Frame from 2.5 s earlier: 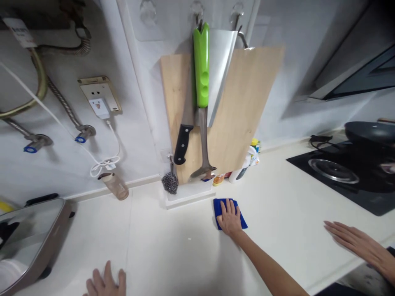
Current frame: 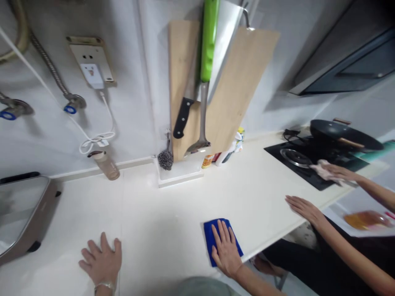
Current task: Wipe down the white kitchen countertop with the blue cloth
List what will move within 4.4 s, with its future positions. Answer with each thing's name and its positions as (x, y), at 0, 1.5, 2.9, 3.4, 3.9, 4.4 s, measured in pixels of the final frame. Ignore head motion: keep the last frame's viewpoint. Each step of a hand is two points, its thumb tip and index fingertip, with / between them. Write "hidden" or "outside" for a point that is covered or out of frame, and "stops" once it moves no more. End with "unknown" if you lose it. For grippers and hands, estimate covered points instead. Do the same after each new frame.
blue cloth: (222, 241) (188, 228) (146, 220) (145, 223) (139, 237) (129, 232)
right hand: (215, 246)/(213, 225) (195, 234)/(188, 221) unknown

